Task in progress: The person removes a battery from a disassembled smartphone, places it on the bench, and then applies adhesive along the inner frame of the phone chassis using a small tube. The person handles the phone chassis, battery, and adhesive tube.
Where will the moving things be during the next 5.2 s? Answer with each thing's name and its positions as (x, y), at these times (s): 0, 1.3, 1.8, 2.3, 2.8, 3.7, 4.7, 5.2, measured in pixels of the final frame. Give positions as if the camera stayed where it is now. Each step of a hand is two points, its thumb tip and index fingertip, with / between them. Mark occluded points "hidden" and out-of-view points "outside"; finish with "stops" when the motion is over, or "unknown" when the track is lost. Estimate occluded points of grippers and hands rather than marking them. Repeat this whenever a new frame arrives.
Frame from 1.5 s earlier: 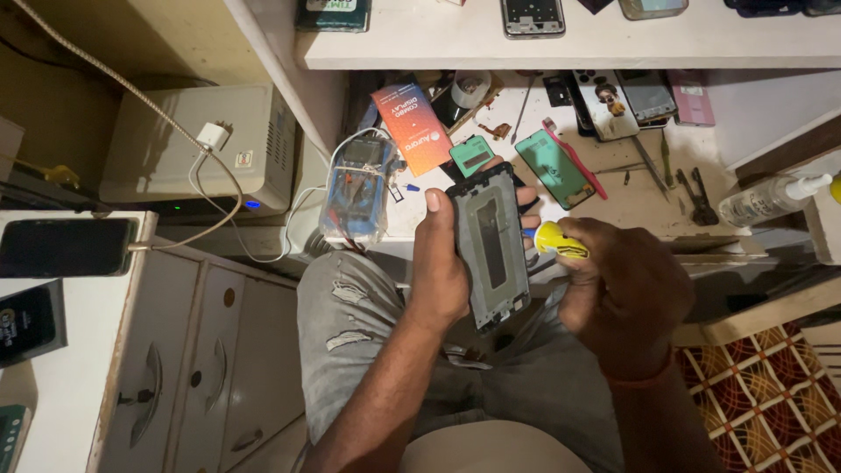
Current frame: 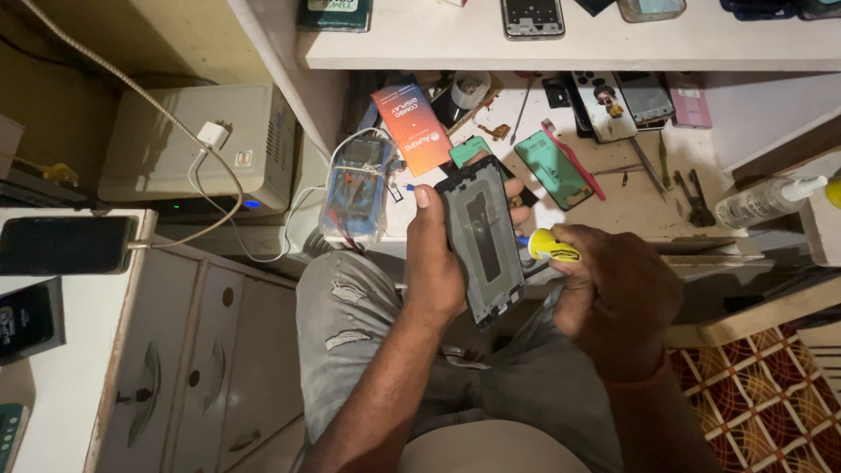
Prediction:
black and grey phone chassis: (482, 242) (479, 237) (476, 238) (474, 236) (472, 234) (468, 233) (464, 231) (463, 230)
yellow adhesive tube with blue nozzle: (548, 246) (546, 252) (544, 256) (544, 259) (544, 259) (543, 263) stops
left hand: (415, 192)/(488, 171) (409, 188)/(486, 170) (404, 189)/(474, 160) (400, 189)/(472, 160) (400, 186)/(472, 158) (395, 189)/(466, 153) (387, 184)/(464, 156) (387, 182)/(462, 154)
right hand: (577, 243)/(563, 233) (566, 247)/(559, 238) (565, 252)/(557, 244) (565, 256)/(559, 247) (562, 255)/(557, 247) stops

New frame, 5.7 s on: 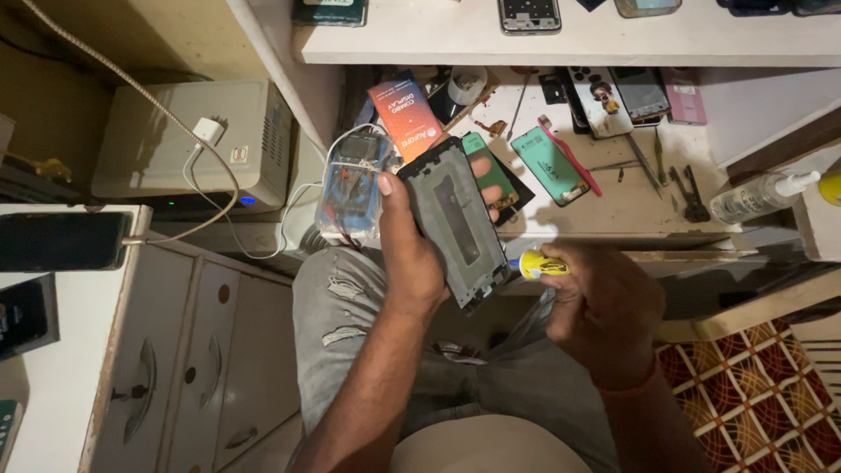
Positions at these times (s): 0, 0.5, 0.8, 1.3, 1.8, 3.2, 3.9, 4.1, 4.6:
left hand: (378, 179)/(458, 153) (373, 180)/(453, 152) (371, 178)/(452, 152) (370, 176)/(452, 150) (365, 178)/(449, 151) (363, 177)/(444, 147) stops

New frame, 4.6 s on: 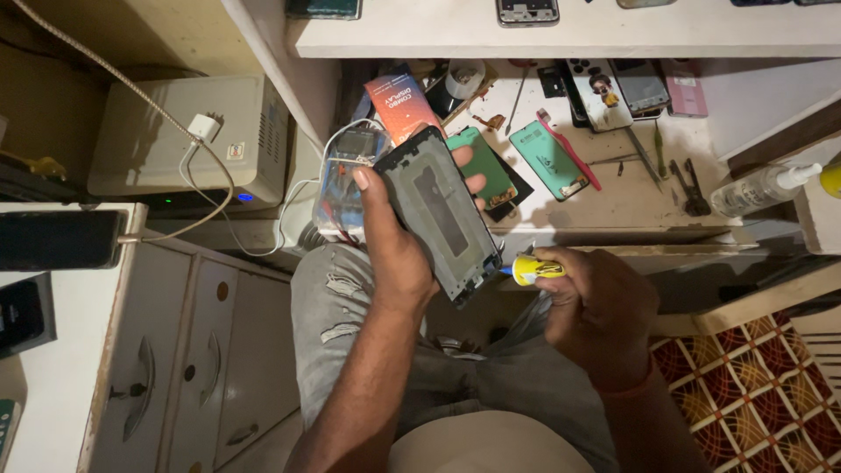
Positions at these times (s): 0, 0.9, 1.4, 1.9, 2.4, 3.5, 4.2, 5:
yellow adhesive tube with blue nozzle: (532, 271) (525, 276) (523, 280) (518, 282) (514, 286) (504, 298) (499, 300) (496, 302)
right hand: (548, 263)/(543, 253) (541, 271)/(539, 257) (541, 271)/(532, 262) (535, 273)/(529, 264) (534, 277)/(522, 265) (521, 286)/(508, 275) (513, 292)/(505, 275) (512, 290)/(502, 277)

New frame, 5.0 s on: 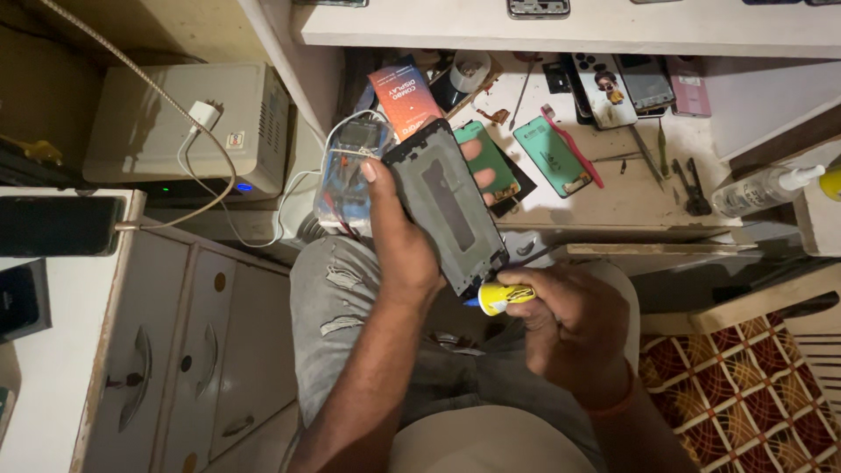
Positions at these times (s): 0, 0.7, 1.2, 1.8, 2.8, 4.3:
black and grey phone chassis: (447, 208) (445, 207) (445, 205) (442, 206) (500, 244) (503, 235)
yellow adhesive tube with blue nozzle: (499, 297) (506, 292) (513, 284) (538, 271) (591, 191) (513, 209)
left hand: (364, 165)/(450, 136) (360, 164)/(446, 135) (359, 163)/(445, 132) (355, 166)/(442, 134) (423, 178)/(527, 187) (437, 182)/(511, 154)
right hand: (516, 286)/(505, 272) (528, 282)/(515, 274) (533, 276)/(524, 263) (557, 268)/(552, 254) (596, 195)/(625, 163) (511, 222)/(542, 221)

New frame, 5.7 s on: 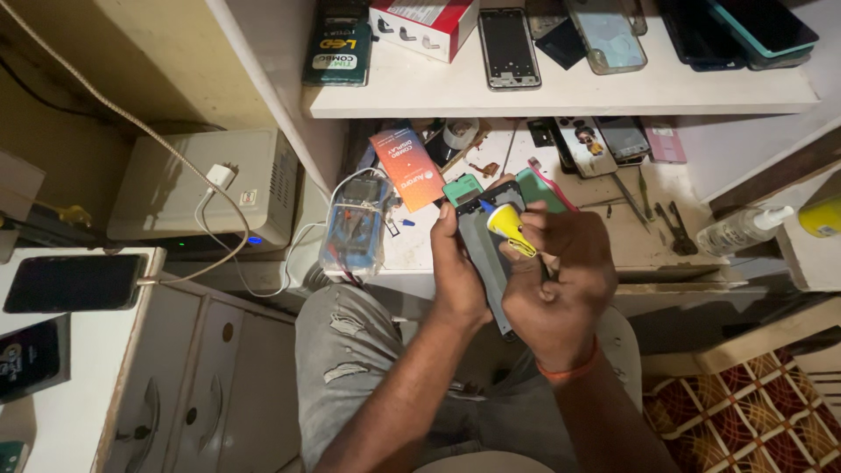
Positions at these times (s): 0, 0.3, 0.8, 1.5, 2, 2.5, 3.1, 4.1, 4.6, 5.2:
yellow adhesive tube with blue nozzle: (509, 226) (508, 226) (510, 224) (511, 228) (508, 230) (507, 232) (505, 233) (501, 239) stops
right hand: (512, 234)/(515, 229) (515, 235)/(520, 229) (519, 232)/(518, 225) (515, 233)/(523, 232) (510, 235)/(521, 235) (509, 238)/(523, 236) (508, 238)/(519, 237) (501, 245)/(515, 243) stops

